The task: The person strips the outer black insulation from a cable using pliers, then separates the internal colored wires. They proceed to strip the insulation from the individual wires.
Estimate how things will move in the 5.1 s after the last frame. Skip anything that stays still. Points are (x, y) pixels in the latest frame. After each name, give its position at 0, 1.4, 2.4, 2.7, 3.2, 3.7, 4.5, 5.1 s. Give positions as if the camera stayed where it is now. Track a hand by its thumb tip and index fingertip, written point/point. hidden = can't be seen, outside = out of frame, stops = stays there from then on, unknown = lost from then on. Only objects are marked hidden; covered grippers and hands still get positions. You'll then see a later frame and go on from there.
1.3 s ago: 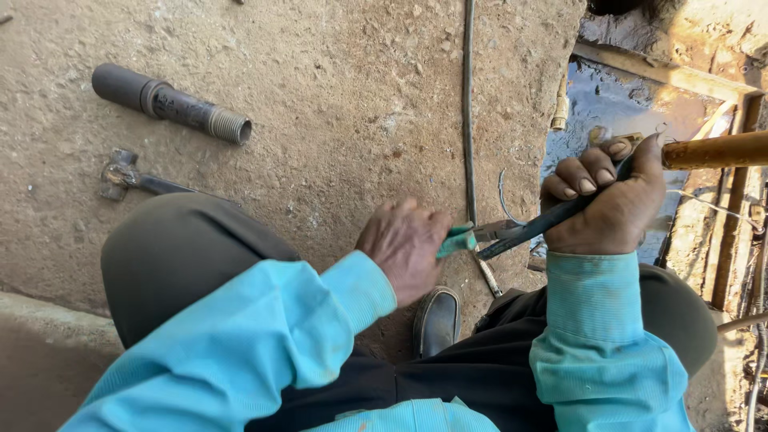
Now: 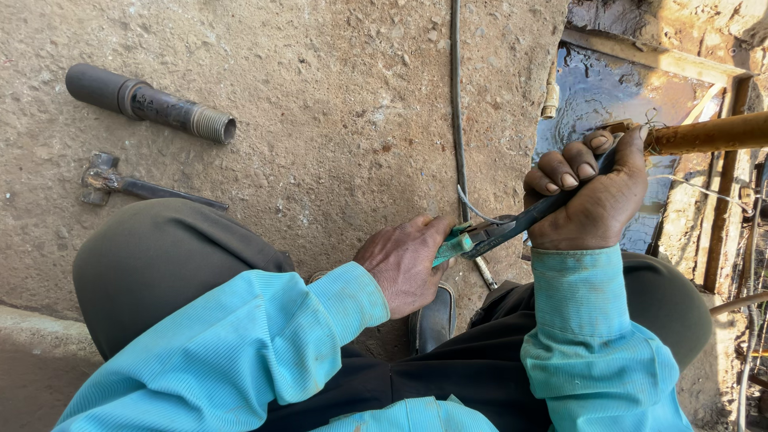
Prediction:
left hand: (447, 263)/(447, 231) (447, 272)/(440, 253) (440, 273)/(439, 221) (431, 272)/(436, 217) (442, 260)/(433, 243) (446, 253)/(434, 244) (424, 254)/(427, 230) (429, 263)/(423, 230)
right hand: (648, 131)/(604, 149) (648, 122)/(607, 146) (631, 116)/(588, 143) (627, 117)/(583, 144) (645, 125)/(595, 145) (652, 132)/(599, 147) (649, 121)/(597, 144) (647, 126)/(595, 147)

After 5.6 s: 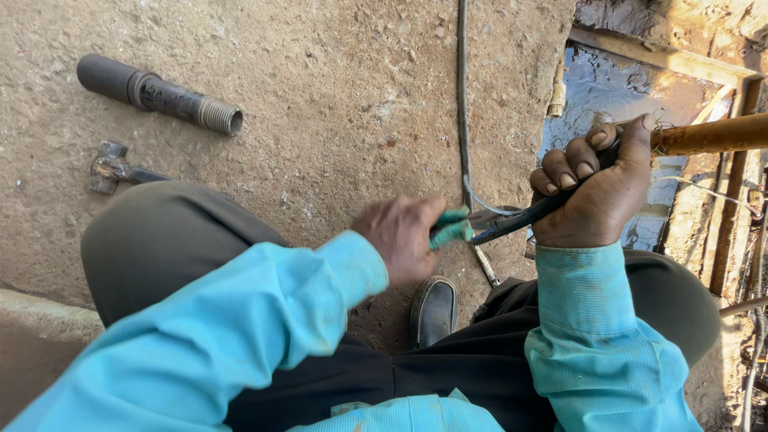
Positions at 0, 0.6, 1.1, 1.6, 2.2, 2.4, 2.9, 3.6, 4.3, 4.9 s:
green-handled pliers: (454, 226) (456, 244) (465, 238) (458, 230) (465, 238) (467, 233) (464, 236) (449, 226) (437, 233) (387, 204)
black insulated cable: (544, 208) (549, 208) (547, 208) (548, 205) (552, 205) (548, 206) (544, 204) (533, 194) (519, 201) (480, 196)
left hand: (447, 240)/(428, 233) (447, 266)/(443, 240) (452, 265)/(446, 225) (453, 242)/(436, 239) (452, 258)/(451, 241) (451, 263)/(453, 218) (454, 262)/(444, 234) (424, 254)/(421, 229) (411, 259)/(413, 235) (382, 216)/(369, 207)
right hand: (661, 118)/(605, 146) (665, 117)/(612, 146) (661, 116)/(606, 147) (670, 124)/(610, 148) (666, 115)/(614, 143) (658, 117)/(603, 145) (650, 117)/(598, 140) (636, 120)/(594, 139) (631, 123)/(583, 148) (561, 99)/(514, 142)

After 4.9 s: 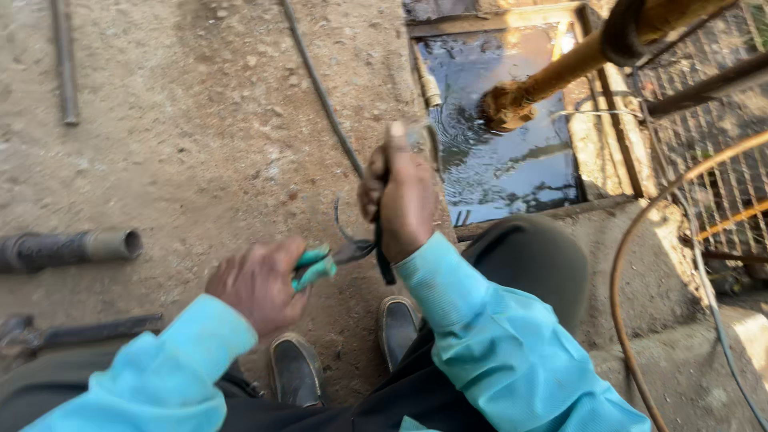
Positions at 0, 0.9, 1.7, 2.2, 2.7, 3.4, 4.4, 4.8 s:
green-handled pliers: (314, 264) (366, 269) (368, 271) (368, 270) (369, 271) (363, 264) (354, 252) (314, 211)
black insulated cable: (379, 228) (418, 212) (418, 212) (417, 212) (419, 212) (427, 207) (426, 209) (408, 195)
left hand: (315, 277)/(299, 274) (361, 298)/(349, 262) (363, 299)/(354, 283) (360, 304)/(356, 266) (364, 303)/(359, 267) (356, 299)/(351, 264) (347, 276)/(328, 258) (304, 214)/(282, 208)
right hand: (402, 125)/(386, 172) (457, 106)/(435, 151) (458, 106)/(436, 150) (454, 106)/(432, 152) (451, 105)/(434, 149) (469, 102)/(447, 143) (458, 104)/(441, 146) (454, 99)/(438, 143)

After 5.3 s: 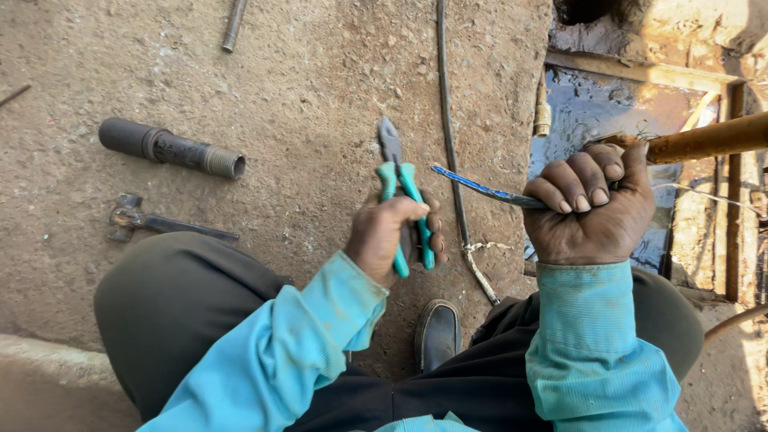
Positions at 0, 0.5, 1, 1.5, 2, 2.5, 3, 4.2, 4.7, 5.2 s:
green-handled pliers: (400, 186) (409, 207) (432, 239) (439, 243) (441, 246) (446, 252) (440, 241) (447, 254) (450, 259) (447, 260)
black insulated cable: (528, 202) (532, 210) (522, 224) (523, 227) (524, 227) (528, 224) (522, 220) (524, 229) (524, 231) (539, 222)
left hand: (424, 206)/(430, 208) (407, 237)/(412, 192) (410, 266)/(414, 217) (416, 266)/(418, 220) (417, 260)/(416, 235) (436, 276)/(424, 245) (444, 257)/(420, 250) (426, 289)/(424, 253) (438, 287)/(431, 253) (439, 280)/(424, 271)
right hand: (654, 138)/(618, 175) (634, 131)/(598, 167) (614, 137)/(577, 174) (613, 138)/(573, 175) (611, 139)/(572, 177) (631, 152)/(580, 180) (622, 155)/(576, 179) (607, 154)/(571, 187) (614, 155)/(571, 186) (620, 152)/(578, 184)

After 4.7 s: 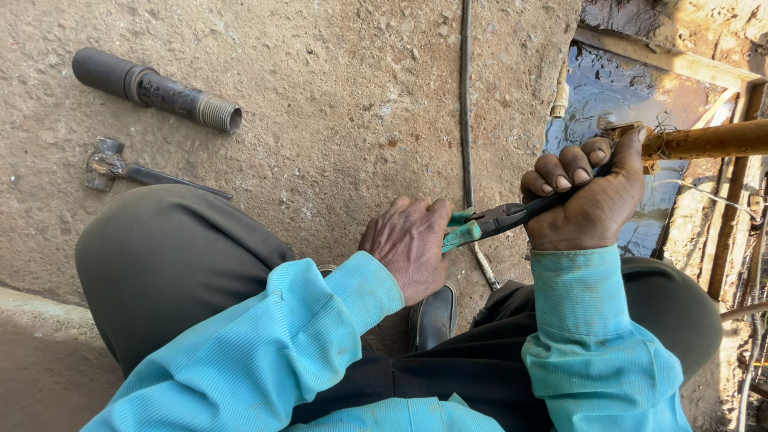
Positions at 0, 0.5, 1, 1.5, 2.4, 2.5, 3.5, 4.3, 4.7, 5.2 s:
green-handled pliers: (460, 228) (456, 230) (456, 244) (461, 236) (462, 239) (461, 239) (461, 238) (461, 236) (460, 237) (454, 238)
black insulated cable: (540, 205) (556, 198) (539, 211) (541, 207) (546, 211) (545, 211) (543, 207) (543, 205) (543, 207) (535, 208)
left hand: (444, 257)/(440, 220) (446, 249)/(432, 239) (437, 266)/(434, 251) (442, 269)/(438, 229) (436, 262)/(441, 225) (435, 265)/(442, 223) (454, 259)/(438, 257) (446, 272)/(438, 232) (448, 267)/(438, 235) (430, 268)/(442, 227)
right hand: (650, 132)/(599, 162) (655, 130)/(607, 160) (632, 128)/(596, 157) (633, 129)/(592, 155) (644, 130)/(597, 162) (645, 132)/(597, 162) (661, 139)/(606, 163) (644, 129)/(595, 160) (643, 130)/(596, 160) (637, 125)/(586, 159)

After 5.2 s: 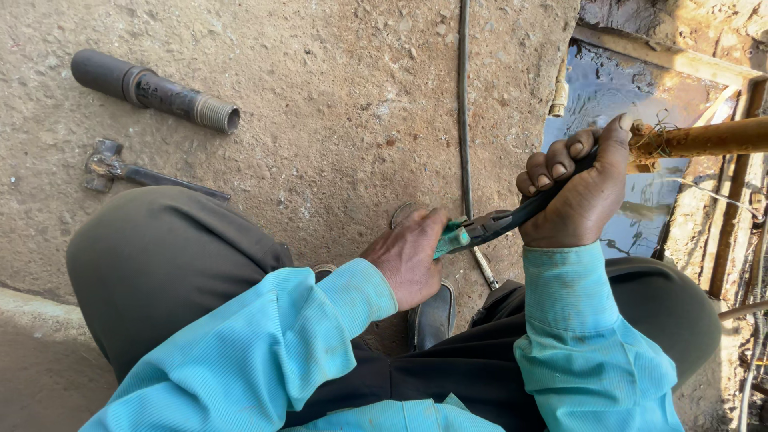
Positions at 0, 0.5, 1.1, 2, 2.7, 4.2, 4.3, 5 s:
green-handled pliers: (452, 235) (454, 231) (439, 190) (459, 230) (455, 233) (504, 171) (475, 190) (539, 162)
black insulated cable: (533, 205) (535, 206) (521, 209) (538, 205) (537, 205) (532, 231) (535, 229) (520, 236)
left hand: (428, 266)/(440, 224) (434, 265)/(435, 219) (448, 183)/(425, 170) (433, 258)/(436, 227) (451, 251)/(439, 243) (523, 145)/(524, 131) (498, 175)/(479, 166) (548, 123)/(624, 118)
right hand: (635, 121)/(584, 155) (638, 131)/(588, 160) (613, 121)/(564, 160) (643, 125)/(589, 158) (649, 138)/(593, 163) (590, 134)/(571, 171) (603, 136)/(580, 172) (588, 136)/(566, 169)

